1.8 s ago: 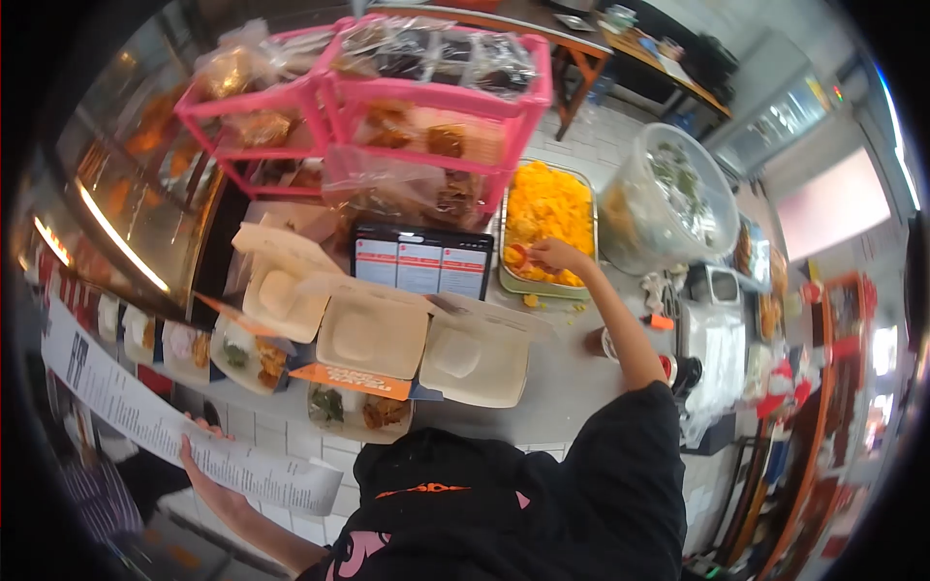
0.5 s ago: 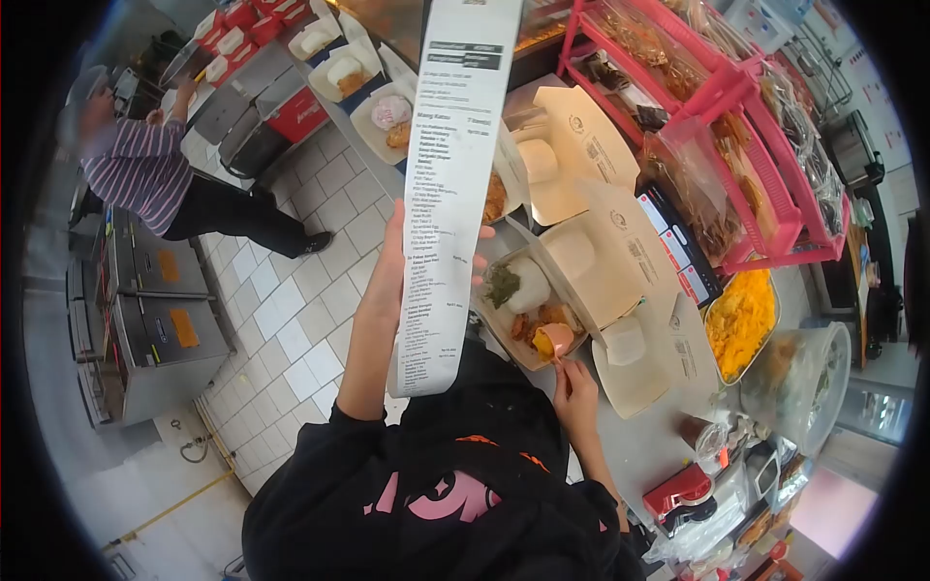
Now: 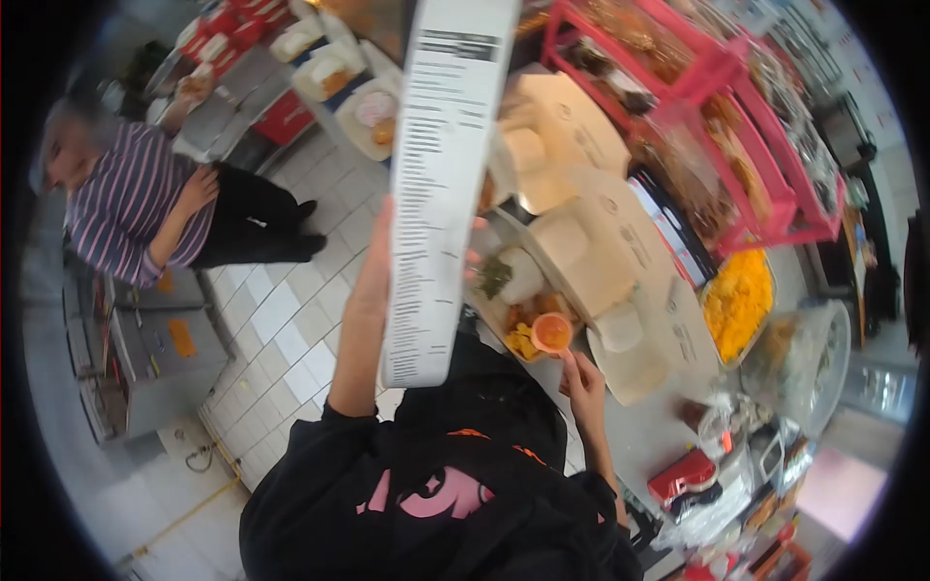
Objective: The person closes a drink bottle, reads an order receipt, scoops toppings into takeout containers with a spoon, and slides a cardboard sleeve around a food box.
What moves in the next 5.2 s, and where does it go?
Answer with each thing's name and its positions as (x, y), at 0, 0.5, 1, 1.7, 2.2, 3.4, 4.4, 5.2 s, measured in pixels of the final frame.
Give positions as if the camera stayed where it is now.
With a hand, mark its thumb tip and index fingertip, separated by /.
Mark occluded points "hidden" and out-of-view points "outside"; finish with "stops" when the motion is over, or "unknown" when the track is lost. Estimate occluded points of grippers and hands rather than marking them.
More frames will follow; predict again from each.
long white order receipt: (440, 189) (401, 174) (543, 200) (524, 188) (513, 172) (467, 160) (508, 173) (456, 165)
small orange scoop: (552, 333) (763, 292) (722, 287) (708, 304) (704, 302) (710, 289) (704, 304) (748, 304)
left hand: (386, 191)/(458, 193) (359, 233)/(403, 232) (488, 255)/(513, 257) (464, 249)/(506, 265) (460, 228)/(502, 238) (431, 219)/(474, 228) (461, 223)/(499, 239) (419, 226)/(467, 222)
right hand: (572, 360)/(566, 352) (764, 313)/(759, 316) (722, 303)/(720, 291) (720, 310)/(716, 314) (713, 302)/(709, 305) (720, 294)/(720, 296) (713, 307)/(712, 312) (755, 319)/(745, 323)

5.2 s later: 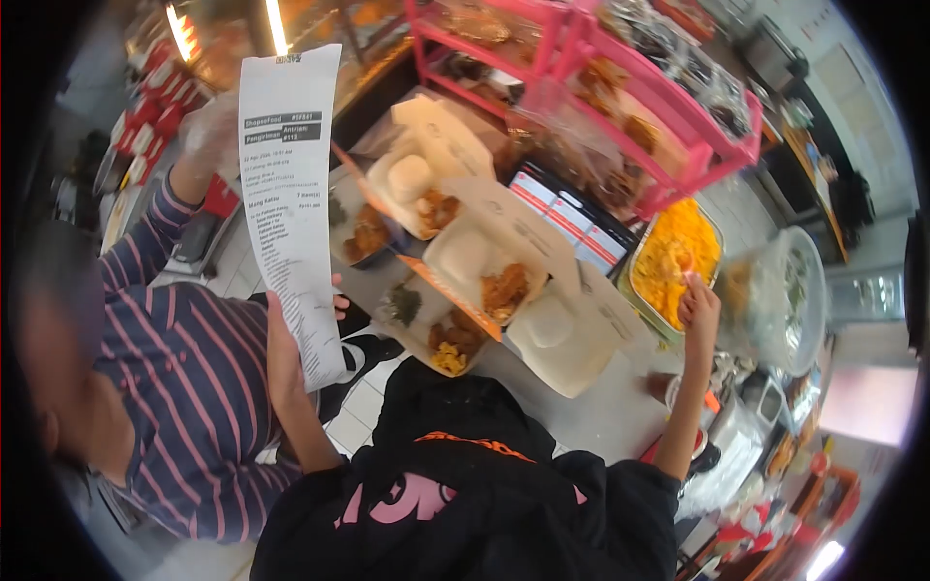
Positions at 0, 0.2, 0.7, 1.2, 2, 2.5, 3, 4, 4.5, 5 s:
long white order receipt: (291, 218) (245, 255) (216, 310) (239, 266) (303, 233) (319, 270) (423, 345) (448, 338) (557, 363) (534, 308)
small orange scoop: (682, 260) (605, 240) (360, 216) (361, 215) (646, 271) stops
orange-lidded Mang Katsu meal box: (432, 322) (432, 322) (432, 322) (432, 322) (432, 322) (434, 351) (566, 428) (597, 433) stops
orange-lidded Mang Katsu meal box: (359, 222) (359, 222) (359, 222) (359, 222) (347, 215) (361, 252) (474, 353) (534, 392) stops
left hand: (268, 285)/(319, 266) (241, 303)/(281, 277) (216, 346)/(246, 319) (239, 298)/(263, 283) (335, 246)/(319, 240) (353, 296)/(326, 271) (475, 398)/(458, 378) (454, 383)/(454, 372) (532, 398)/(584, 405) (506, 373)/(572, 379)
right hand: (693, 274)/(682, 283) (637, 256)/(622, 274) (344, 239)/(347, 241) (354, 234)/(352, 240) (599, 314)/(596, 301) (514, 392)/(503, 362) (639, 443)/(635, 423) (620, 465)/(614, 462) (553, 482)/(563, 449) (522, 466)/(516, 457)

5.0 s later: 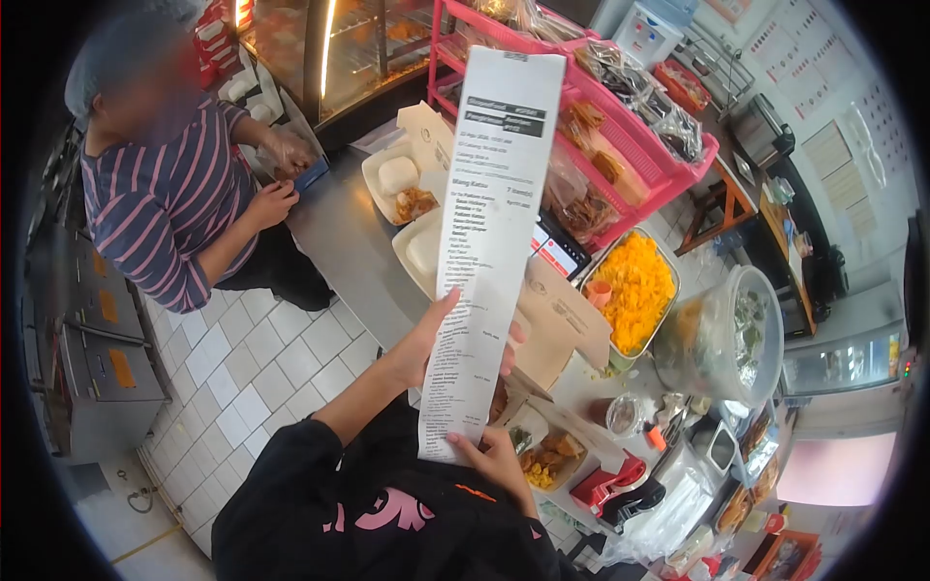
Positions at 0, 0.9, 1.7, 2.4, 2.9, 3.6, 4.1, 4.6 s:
long white order receipt: (484, 254) (310, 162) (279, 157) (275, 160) (279, 164) (314, 140) (361, 136) (328, 219)
clear packet of brown sauce: hidden hidden hidden (583, 48) (579, 37) (489, 284) (473, 394) (473, 394)
clear packet of dark sauce: hidden hidden hidden (578, 46) (575, 32) (542, 327) (514, 484) (506, 461)
left hand: (450, 280)/(510, 311) (306, 206)/(343, 229) (273, 195)/(304, 215) (266, 198)/(294, 216) (270, 202)/(298, 218) (301, 180)/(323, 200) (338, 181)/(365, 207) (332, 237)/(338, 226)
right hand: (453, 437)/(448, 431) (628, 72)/(634, 74) (573, 25)/(579, 24) (583, 22)/(588, 23) outside/(581, 1) (494, 174)/(495, 171) (540, 450)/(552, 446) (336, 332)/(346, 321)

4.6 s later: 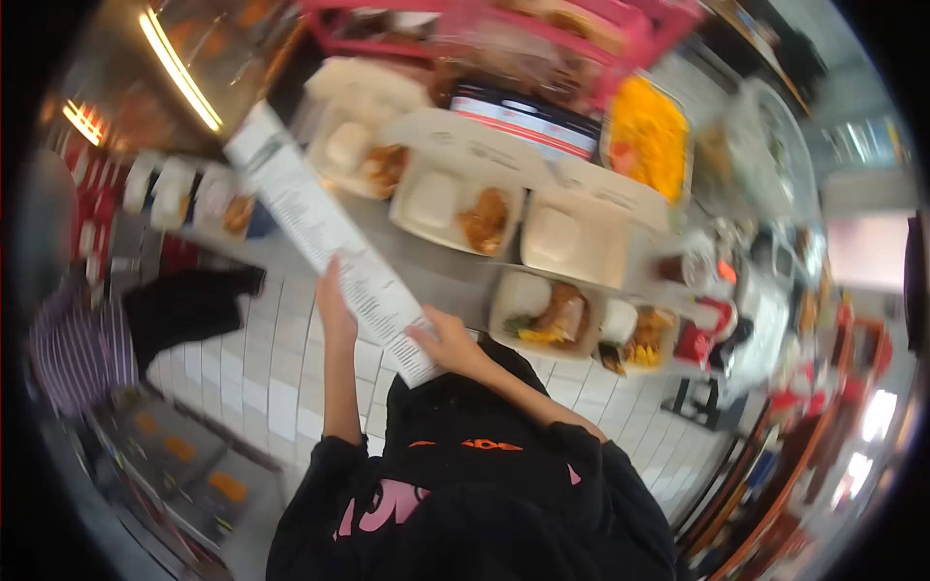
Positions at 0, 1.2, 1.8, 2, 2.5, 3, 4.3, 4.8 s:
long white order receipt: (331, 244) (340, 254) (320, 234) (311, 236) (319, 232) (313, 214) (302, 225) (302, 225)
orange-lidded Mang Katsu meal box: (546, 314) (546, 314) (546, 314) (546, 314) (546, 314) (546, 314) (478, 313) (482, 308)
left hand: (347, 256)/(342, 239) (349, 292)/(305, 240) (328, 196)/(306, 157) (323, 201)/(308, 163) (311, 189)/(304, 161) (308, 139)/(312, 124) (426, 326)/(416, 310) (439, 316)/(411, 280)
right hand: (414, 344)/(414, 324) (360, 287)/(368, 284) (456, 345)/(471, 355) (467, 359)/(478, 369) (493, 348)/(497, 359) (485, 351)/(484, 361) (539, 335)/(543, 336) (534, 316)/(544, 291)

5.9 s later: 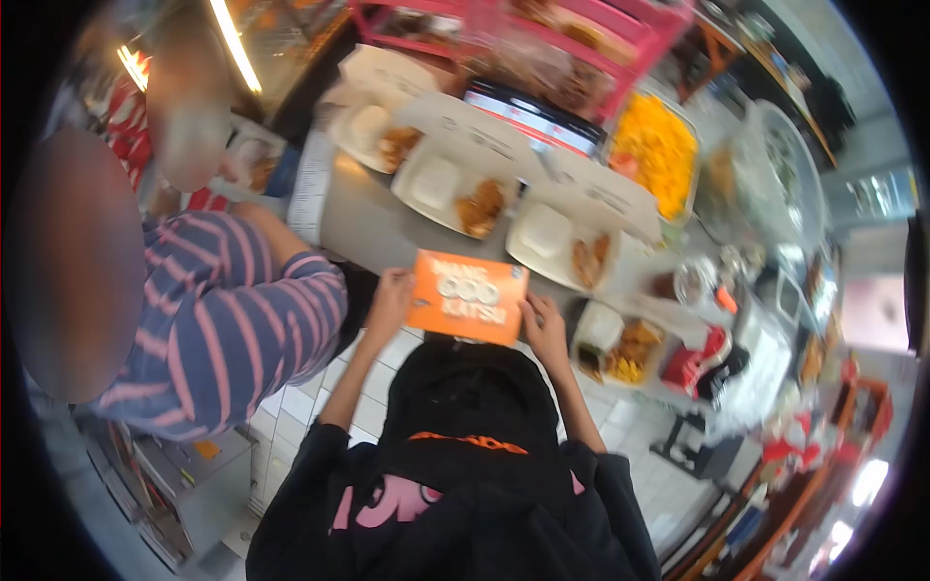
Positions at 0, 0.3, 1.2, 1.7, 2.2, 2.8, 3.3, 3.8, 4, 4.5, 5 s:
orange-lidded Mang Katsu meal box: (468, 296) (468, 295) (469, 288) (473, 285) (494, 294) (495, 304) (481, 310) (478, 326) (475, 316) (690, 410) (764, 384)
left hand: (411, 277)/(412, 279) (417, 281)/(413, 262) (446, 317)/(472, 284) (441, 315)/(476, 309) (462, 329)/(498, 317) (472, 344)/(501, 325) (465, 348)/(495, 336) (445, 360)/(455, 310) (412, 361)/(406, 317) (516, 344)/(517, 343) (649, 313)/(653, 281)
right hand: (523, 303)/(527, 291) (522, 306)/(524, 289) (488, 316)/(480, 282) (479, 330)/(490, 284) (706, 374)/(697, 377) (632, 397)/(627, 397) (481, 350)/(476, 357) (462, 363)/(462, 317) (462, 337)/(433, 281) (664, 441)/(730, 401) (753, 370)/(775, 366)

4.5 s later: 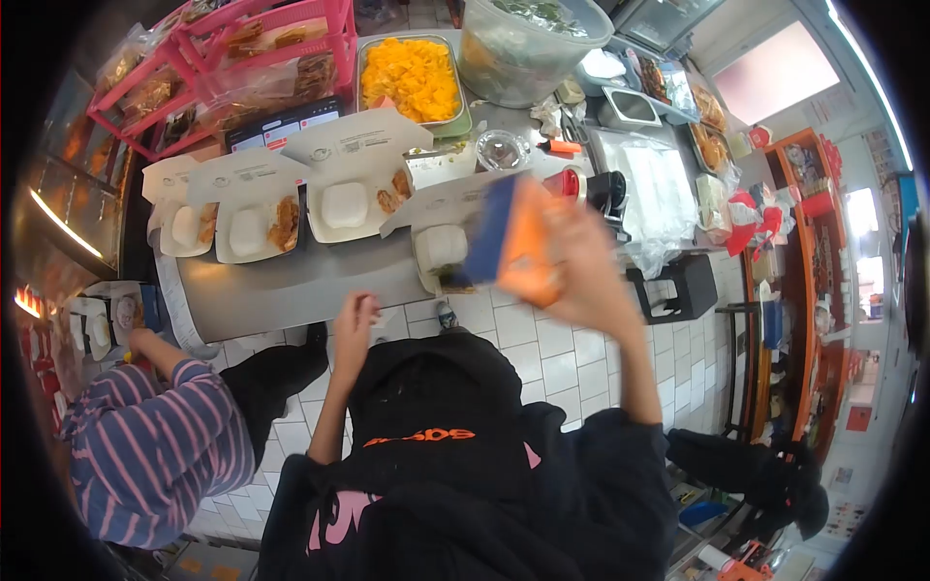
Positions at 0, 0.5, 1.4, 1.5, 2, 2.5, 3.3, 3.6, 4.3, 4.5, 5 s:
orange-lidded Mang Katsu meal box: (448, 254) (448, 254) (458, 251) (458, 250) (458, 251) (463, 253) (461, 247) (464, 250) (472, 242) stops
orange-lidded Mang Katsu meal box: (523, 240) (662, 187) stops
left hand: (367, 300)/(371, 299) (419, 192)/(411, 166) (414, 254)/(397, 246) (402, 249)/(395, 245) (409, 259)/(400, 264) (463, 281)/(454, 238) (449, 278)/(461, 242) (453, 294)/(476, 260) unknown
right hand: (520, 284)/(542, 199) (639, 183)/(660, 165) (490, 239)/(502, 214) (501, 229)/(503, 215) (504, 224)/(501, 229) (480, 279)/(468, 227) (484, 257)/(463, 232) (479, 283)/(466, 233) (588, 244)/(586, 246) (571, 266)/(574, 270) (496, 262)/(497, 273)

